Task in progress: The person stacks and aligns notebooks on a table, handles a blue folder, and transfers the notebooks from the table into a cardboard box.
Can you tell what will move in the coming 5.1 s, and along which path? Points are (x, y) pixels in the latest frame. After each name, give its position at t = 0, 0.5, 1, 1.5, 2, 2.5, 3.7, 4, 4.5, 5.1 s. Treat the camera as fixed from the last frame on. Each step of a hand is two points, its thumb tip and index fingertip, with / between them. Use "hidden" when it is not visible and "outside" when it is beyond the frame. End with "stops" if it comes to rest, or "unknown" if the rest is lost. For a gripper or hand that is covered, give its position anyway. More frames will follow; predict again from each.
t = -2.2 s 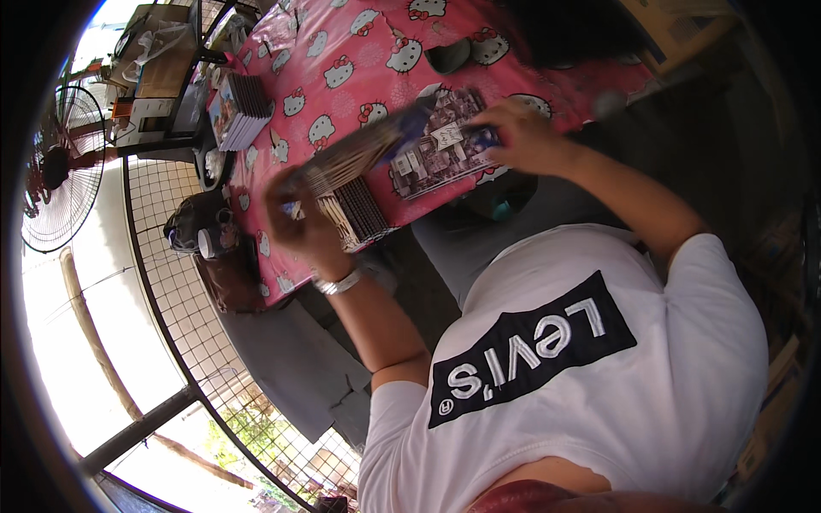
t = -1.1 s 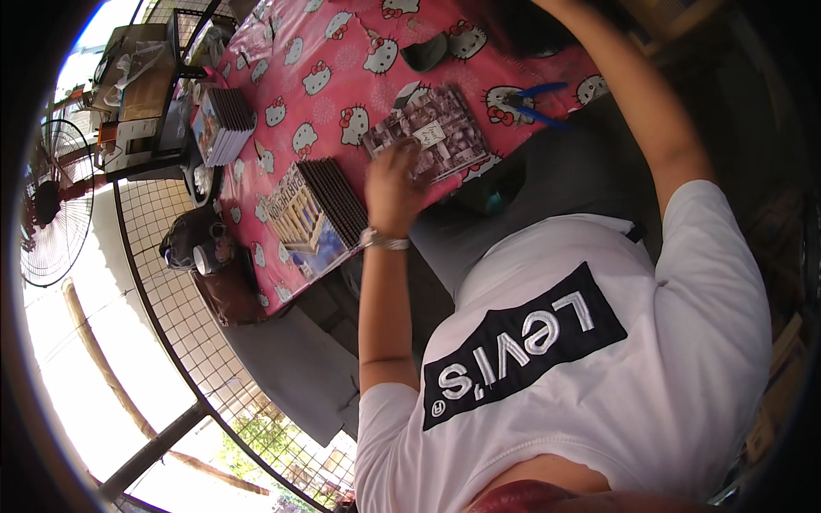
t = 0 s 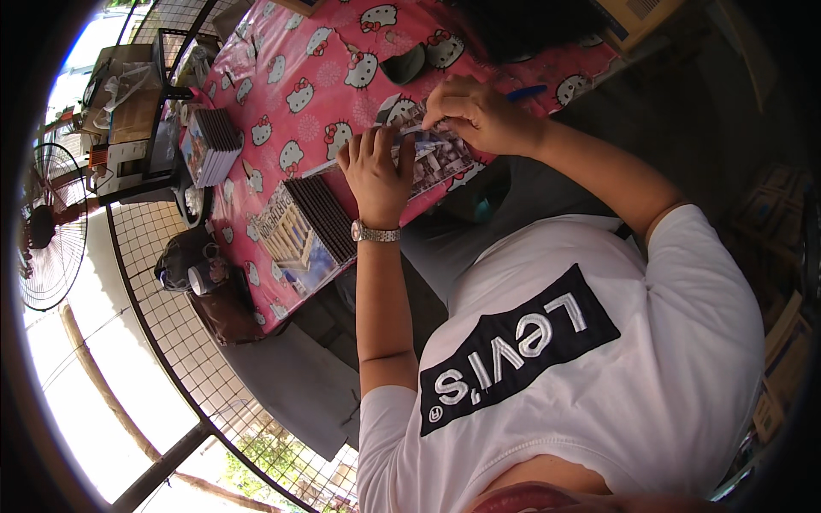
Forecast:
Parthenon spiral notebook: (375, 149) (378, 151) (380, 140) (388, 159) (388, 149) (389, 148) (405, 145) (406, 148) (410, 147) (387, 128)
dark green curved tool: (403, 65) (403, 65) (405, 60) (451, 141) (428, 130) (421, 129) (383, 133) (379, 134) (362, 151) (406, 69)
left hand: (408, 138)/(396, 124) (424, 144)/(417, 122) (418, 142)/(398, 131) (433, 168)/(413, 156) (429, 160)/(410, 143) (428, 164)/(406, 146) (397, 159)/(373, 149) (390, 161)/(367, 150) (391, 162)/(368, 153) (356, 174)/(353, 165)
right hand: (443, 124)/(426, 120) (432, 129)/(418, 114) (401, 79)/(400, 58) (464, 152)/(412, 129) (445, 147)/(416, 137) (443, 143)/(408, 141) (398, 146)/(373, 138) (395, 148)/(372, 136) (384, 155)/(366, 153) (488, 137)/(480, 104)

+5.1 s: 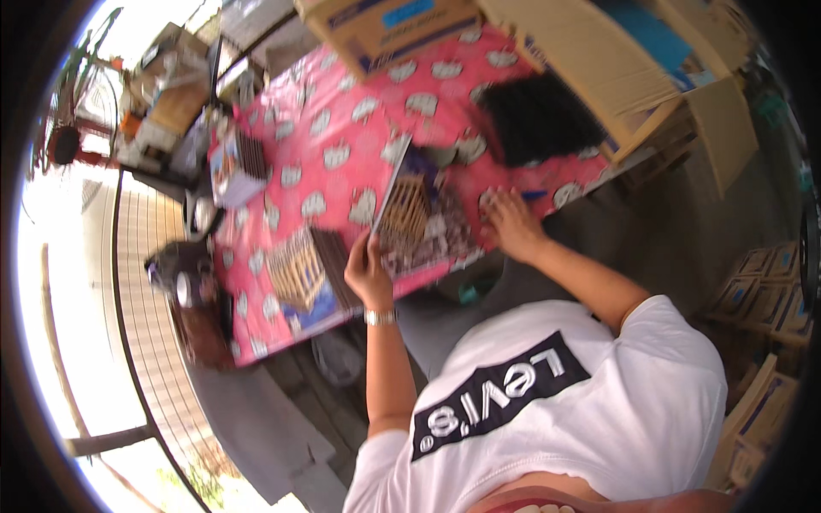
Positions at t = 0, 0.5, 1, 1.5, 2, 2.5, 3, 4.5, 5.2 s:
Parthenon spiral notebook: (407, 205) (412, 207) (415, 196) (322, 247) (296, 291) stops
Parthenon spiral notebook: (436, 233) (436, 233) (436, 233) (436, 233) (436, 233) (436, 233) (424, 230) (400, 214) (398, 219)
blue-handled pliers: (526, 198) (470, 230) (411, 243) (487, 208) (502, 215) stops
left hand: (371, 239)/(369, 231) (384, 242)/(379, 234) (386, 250)/(380, 237) (284, 301)/(278, 295) (282, 338)/(276, 337) (405, 266)/(397, 247) (451, 262)/(457, 244) (431, 203)/(426, 195) (437, 215)/(439, 198)
right hand: (487, 229)/(485, 200) (464, 240)/(460, 222) (408, 260)/(397, 244) (483, 213)/(482, 198) (521, 114)/(525, 104) (519, 94)/(525, 82) (508, 111)/(501, 109) (461, 186)/(441, 183) (459, 209)/(449, 196)

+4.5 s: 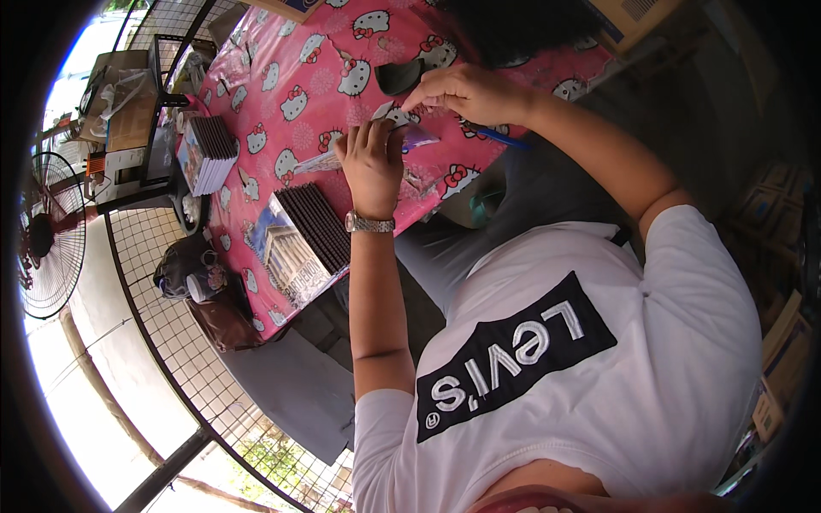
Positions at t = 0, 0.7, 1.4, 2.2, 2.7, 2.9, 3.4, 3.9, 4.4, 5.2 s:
Parthenon spiral notebook: (366, 151) (364, 158) (366, 166) (370, 152) (376, 167) (388, 185) (391, 190) (395, 194) (397, 207) (397, 204)
dark green curved tool: (399, 76) (399, 76) (399, 76) (398, 84) (431, 127) (442, 150) (433, 143) (441, 171) (423, 186) (404, 200)
black spiral binding coil: hidden (431, 136) (428, 137) (451, 146) (463, 150) (437, 170) (430, 184) (423, 194) (414, 206) (420, 201)
left hand: (400, 129)/(392, 122) (410, 142)/(405, 123) (412, 159)/(413, 142) (409, 172)/(411, 152) (414, 164)/(395, 151) (430, 182)/(410, 171) (427, 191)/(388, 177) (409, 197)/(375, 190) (418, 214)/(379, 206) (410, 212)/(379, 193)
right hand: (429, 104)/(404, 106) (432, 131)/(417, 118) (437, 156)/(420, 141) (398, 105)/(391, 80) (452, 132)/(417, 141) (463, 164)/(427, 164) (448, 166)/(413, 162) (450, 186)/(416, 178) (441, 205)/(407, 197) (409, 197)/(379, 188)

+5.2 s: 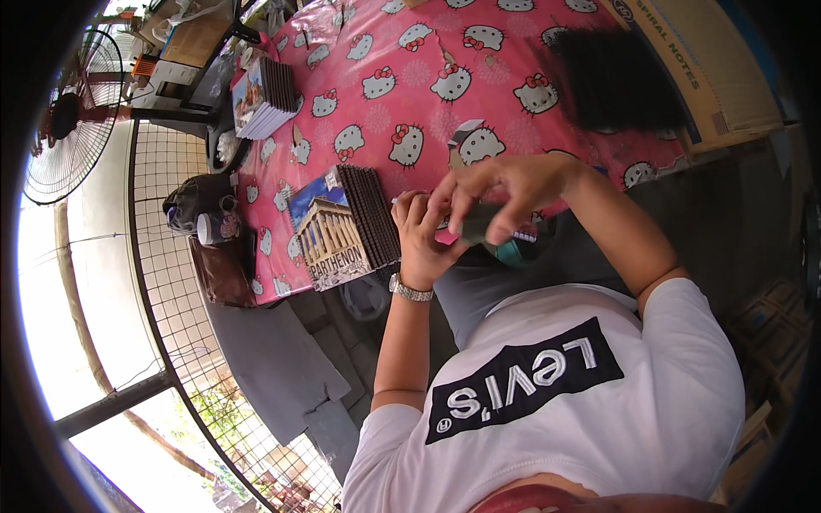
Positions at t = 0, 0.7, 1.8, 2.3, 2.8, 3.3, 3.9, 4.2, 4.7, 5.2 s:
Parthenon spiral notebook: (462, 223) (473, 213) (474, 215) (472, 214) (443, 166) (453, 164) (497, 193) (499, 191) (496, 198) (497, 204)
blue-handled pliers: hidden hidden hidden hidden (560, 184) (468, 238) (586, 201) (583, 188) (593, 178) (593, 178)
dark green curved tool: (477, 224) (442, 189) (442, 197) (426, 208) (507, 114) stops
black spiral binding coil: (494, 231) (478, 212) (476, 215) (477, 215) (423, 161) (444, 160) (532, 208) (535, 205) hidden hidden
left hand: (470, 235)/(450, 207) (444, 220)/(422, 202) (432, 220)/(420, 205) (432, 220)/(418, 206) (420, 219)/(414, 210) (430, 227)/(424, 208) (501, 261)/(508, 245) (511, 260)/(514, 243) (456, 223)/(448, 215) (264, 118)/(250, 106)
right hand: (485, 224)/(457, 204) (454, 212)/(423, 203) (452, 209)/(435, 202) (441, 212)/(428, 199) (560, 190)/(563, 164) (473, 248)/(457, 216) (590, 211)/(580, 187) (589, 198)/(580, 174) (551, 191)/(542, 166) (524, 207)/(518, 181)

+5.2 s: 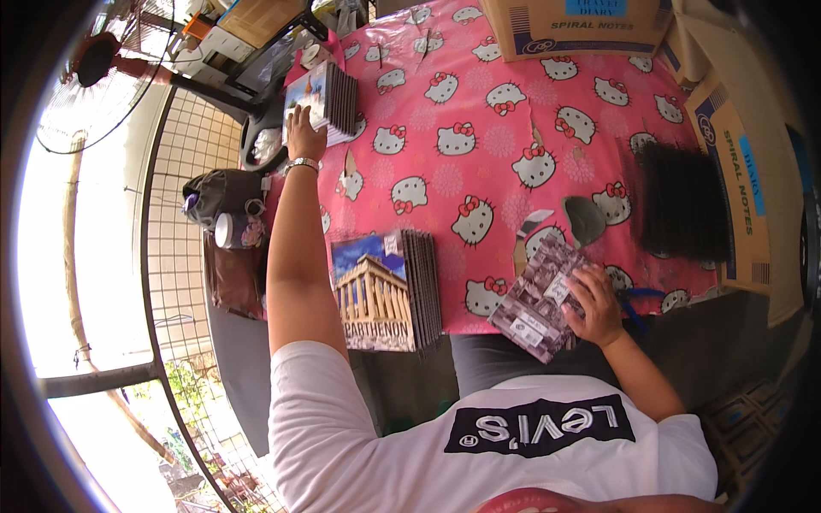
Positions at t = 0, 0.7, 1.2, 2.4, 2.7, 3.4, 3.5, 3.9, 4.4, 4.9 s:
travel diary spiral notebook: (305, 97) (258, 109) (262, 95) (502, 252) (496, 260) (489, 257) (491, 257) (490, 259) (501, 263) (253, 107)
left hand: (321, 126)/(309, 107) (238, 145)/(230, 132) (239, 137)/(233, 127) (442, 281)/(451, 268) (446, 290)/(452, 278) (443, 292)/(445, 282) (442, 292)/(444, 282) (444, 294)/(442, 284) (452, 306)/(452, 294) (236, 128)/(237, 123)
right hand: (569, 306)/(571, 281) (569, 309)/(573, 283) (569, 308)/(573, 283) (568, 300)/(569, 281) (568, 297)/(568, 279) (589, 321)/(588, 317) (588, 317)/(590, 313) (587, 315)/(589, 311) (587, 316)/(590, 307) (577, 321)/(586, 300)

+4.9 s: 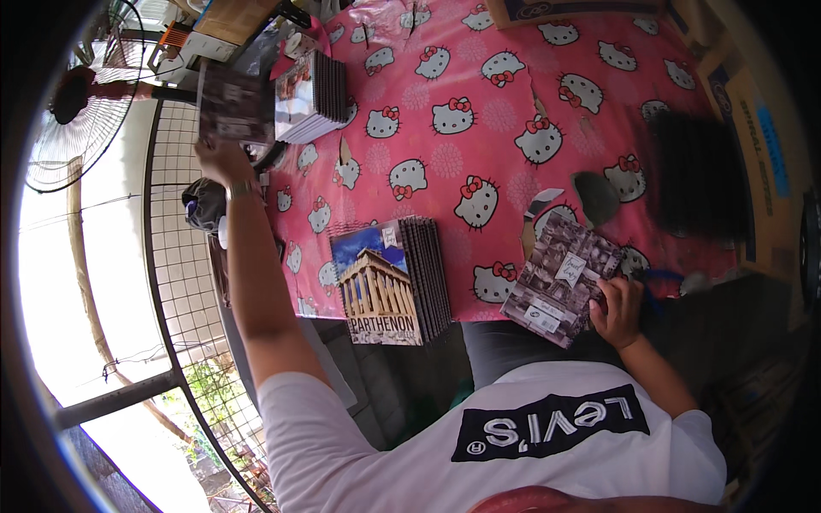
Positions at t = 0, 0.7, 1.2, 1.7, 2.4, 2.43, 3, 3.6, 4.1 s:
Parthenon spiral notebook: (562, 280) (567, 282) (566, 279) (566, 276) (381, 295) (380, 274) (331, 235) (368, 236) (358, 254)
travel diary spiral notebook: (236, 104) (299, 79) (300, 73) (298, 92) stops
left hand: (222, 127)/(223, 121) (305, 105)/(300, 105) (319, 92)/(306, 92) (338, 164)/(333, 150) (330, 287)/(326, 263) (349, 286)/(340, 260) (301, 266)/(288, 248) (376, 271)/(358, 242) (348, 294)/(327, 276)
right hand: (595, 302)/(604, 279) (598, 309)/(605, 285) (596, 306)/(603, 283) (581, 331)/(576, 316) (433, 314)/(416, 315) (439, 313)/(422, 313) (569, 284)/(561, 276) (641, 290)/(650, 257) (651, 289)/(654, 254)

